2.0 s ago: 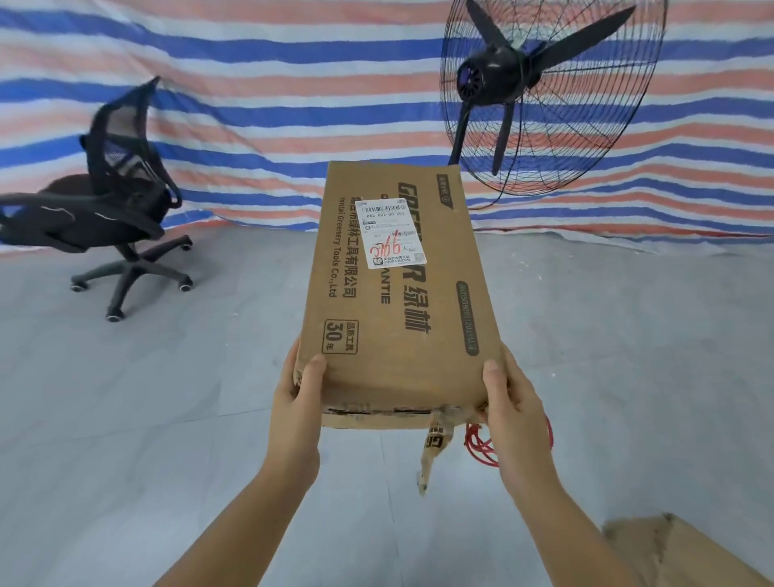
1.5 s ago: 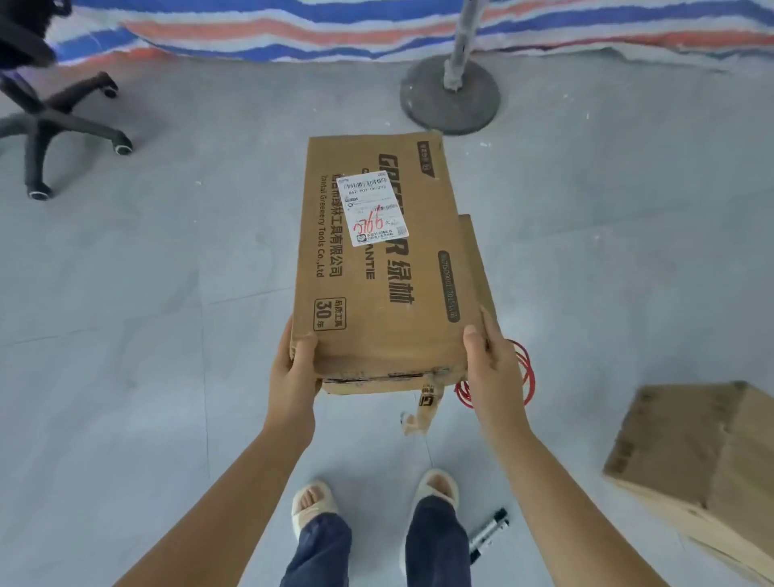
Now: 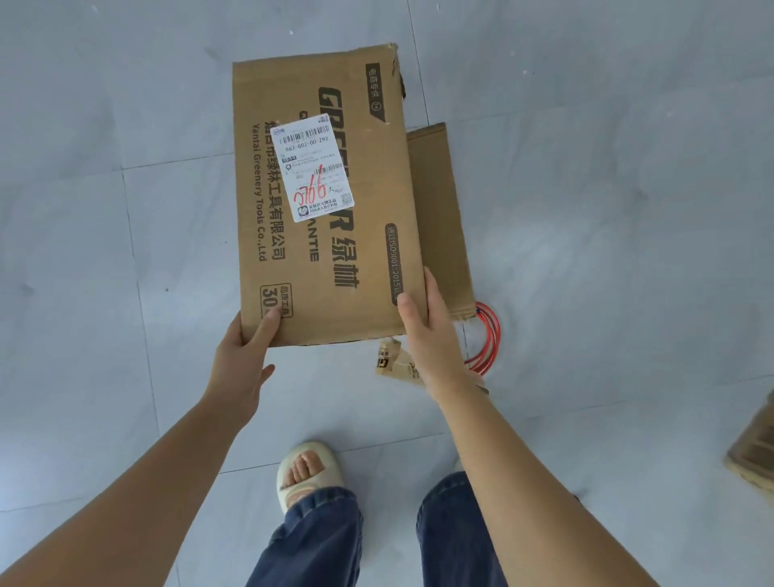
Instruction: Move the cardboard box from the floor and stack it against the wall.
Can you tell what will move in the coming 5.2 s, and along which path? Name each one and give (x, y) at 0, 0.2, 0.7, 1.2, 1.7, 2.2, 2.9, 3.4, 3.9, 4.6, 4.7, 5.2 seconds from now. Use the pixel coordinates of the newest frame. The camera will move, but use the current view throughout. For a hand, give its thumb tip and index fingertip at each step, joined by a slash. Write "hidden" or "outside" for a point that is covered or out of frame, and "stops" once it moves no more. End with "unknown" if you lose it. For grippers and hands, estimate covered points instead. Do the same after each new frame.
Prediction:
brown Greener cardboard box with white label: (329, 200) (301, 171) hidden hidden hidden hidden hidden hidden hidden hidden hidden hidden
left hand: (272, 305)/(269, 299) (227, 288)/(245, 293) unknown
right hand: (399, 288)/(409, 258) (417, 198)/(426, 161) unknown

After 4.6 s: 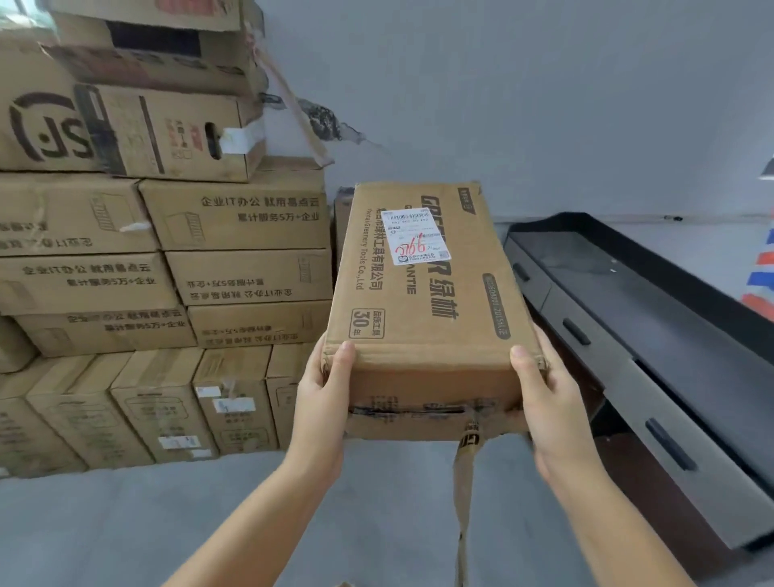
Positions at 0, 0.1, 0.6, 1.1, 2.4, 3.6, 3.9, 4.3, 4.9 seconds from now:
brown Greener cardboard box with white label: (429, 305) (421, 250) (380, 171) (369, 166) (351, 159) hidden hidden hidden hidden
left hand: (348, 343)/(346, 326) (353, 275)/(353, 263) (342, 182)/(336, 186) (340, 164)/(331, 171) (312, 233)/(317, 227) outside unknown
right hand: (518, 349)/(518, 315) (489, 275)/(501, 257) (426, 180)/(436, 174) (401, 169)/(403, 166) (378, 240)/(399, 255) outside unknown

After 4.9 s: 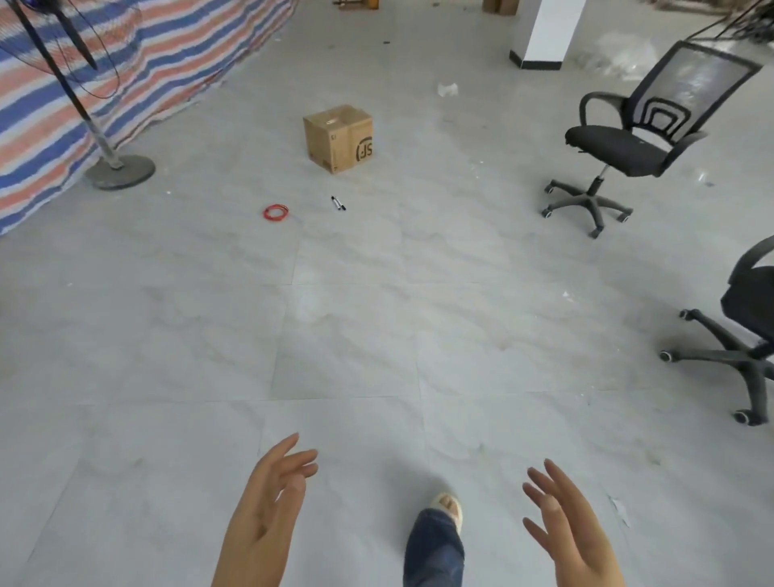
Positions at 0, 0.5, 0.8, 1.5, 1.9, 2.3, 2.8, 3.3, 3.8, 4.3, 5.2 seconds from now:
SF Express cardboard box: (339, 138) (339, 138) (339, 138) (339, 138) (339, 138) (339, 138) (339, 138) (339, 138) (336, 135) (332, 103) (316, 44)
left hand: (319, 477)/(317, 432) (420, 251)/(418, 233) (423, 166)/(417, 166) (429, 76)/(430, 66) (409, 70)/(404, 69) (379, 25)/(373, 31) (355, 30)/(349, 37) (333, 65)/(329, 66) (327, 132)/(324, 139) (315, 90)/(314, 95) (352, 25)/(349, 30)
right hand: (556, 513)/(535, 454) (561, 229)/(537, 241) (520, 170)/(518, 179) (498, 54)/(493, 73) (461, 48)/(457, 64) (424, 32)/(423, 35) (392, 34)/(390, 38) (369, 52)/(367, 52) (364, 117)/(366, 123) (352, 70)/(350, 74) (323, 1)/(314, 4)

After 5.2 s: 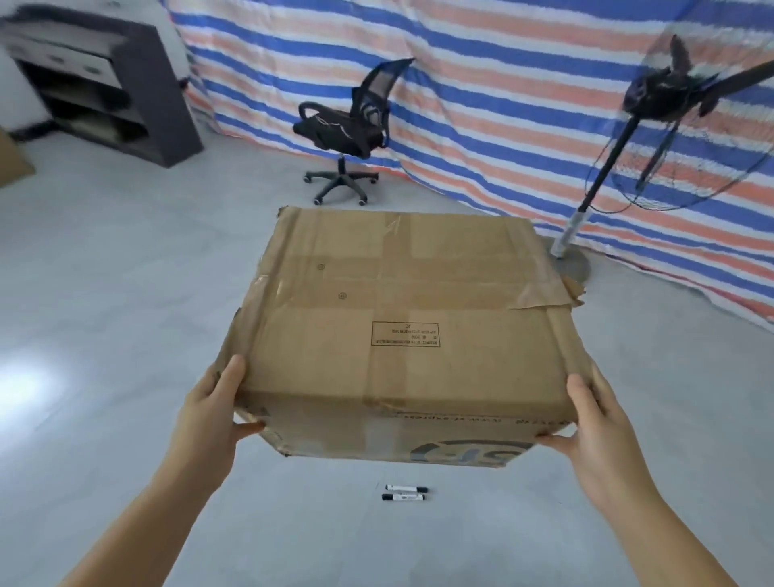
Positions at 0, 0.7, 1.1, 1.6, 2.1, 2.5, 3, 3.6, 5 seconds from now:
SF Express cardboard box: (405, 339) (58, 265) (10, 191) outside outside outside outside outside outside
left hand: (234, 354)/(244, 349) outside outside outside outside outside outside outside outside
right hand: (570, 366)/(565, 342) (181, 217)/(182, 203) (118, 145)/(113, 133) outside outside outside outside outside outside

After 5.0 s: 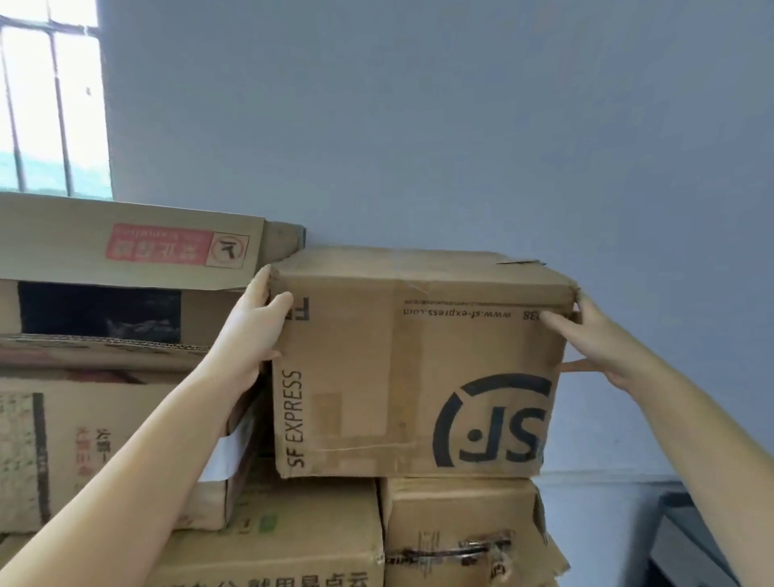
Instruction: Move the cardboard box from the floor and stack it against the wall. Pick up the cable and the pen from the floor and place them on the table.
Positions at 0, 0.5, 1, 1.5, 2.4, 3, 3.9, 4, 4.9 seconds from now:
left hand: (288, 287)/(275, 257) (331, 379)/(293, 332) (328, 396)/(292, 352) (335, 494)/(320, 435) outside unknown
right hand: (536, 309)/(552, 285) (502, 368)/(519, 346) (494, 372)/(509, 353) (525, 496)/(535, 435) unknown

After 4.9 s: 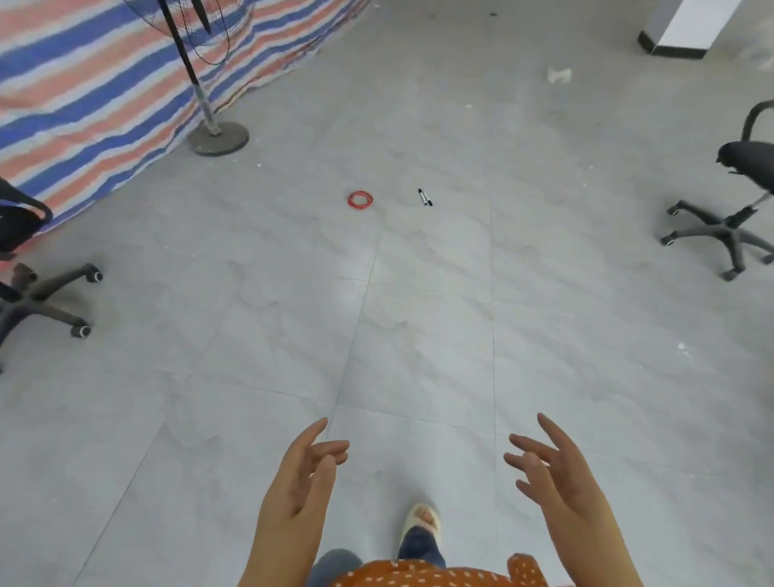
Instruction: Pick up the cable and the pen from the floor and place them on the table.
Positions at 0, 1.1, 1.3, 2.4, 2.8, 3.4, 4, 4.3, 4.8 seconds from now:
coiled red cable: (360, 200) (360, 200) (360, 200) (360, 200) (360, 200) (358, 197) (366, 113) (353, 59) (321, 22)
pair of black and white marker pens: (424, 197) (424, 197) (424, 197) (424, 197) (424, 197) (421, 194) (413, 116) (403, 59) (383, 32)
left hand: (330, 468)/(336, 422) (356, 88)/(355, 88) (371, 57)/(369, 56) (370, 100)/(372, 95) (371, 184)/(366, 185) (365, 203)/(363, 204) (368, 118)/(369, 116) (355, 63)/(357, 61) (321, 26)/(324, 23)
right hand: (520, 454)/(532, 417) (443, 101)/(445, 97) (451, 53)/(453, 49) (417, 98)/(414, 91) (416, 173)/(419, 174) (422, 196)/(425, 196) (413, 119)/(412, 118) (400, 62)/(401, 63) (377, 33)/(378, 37)

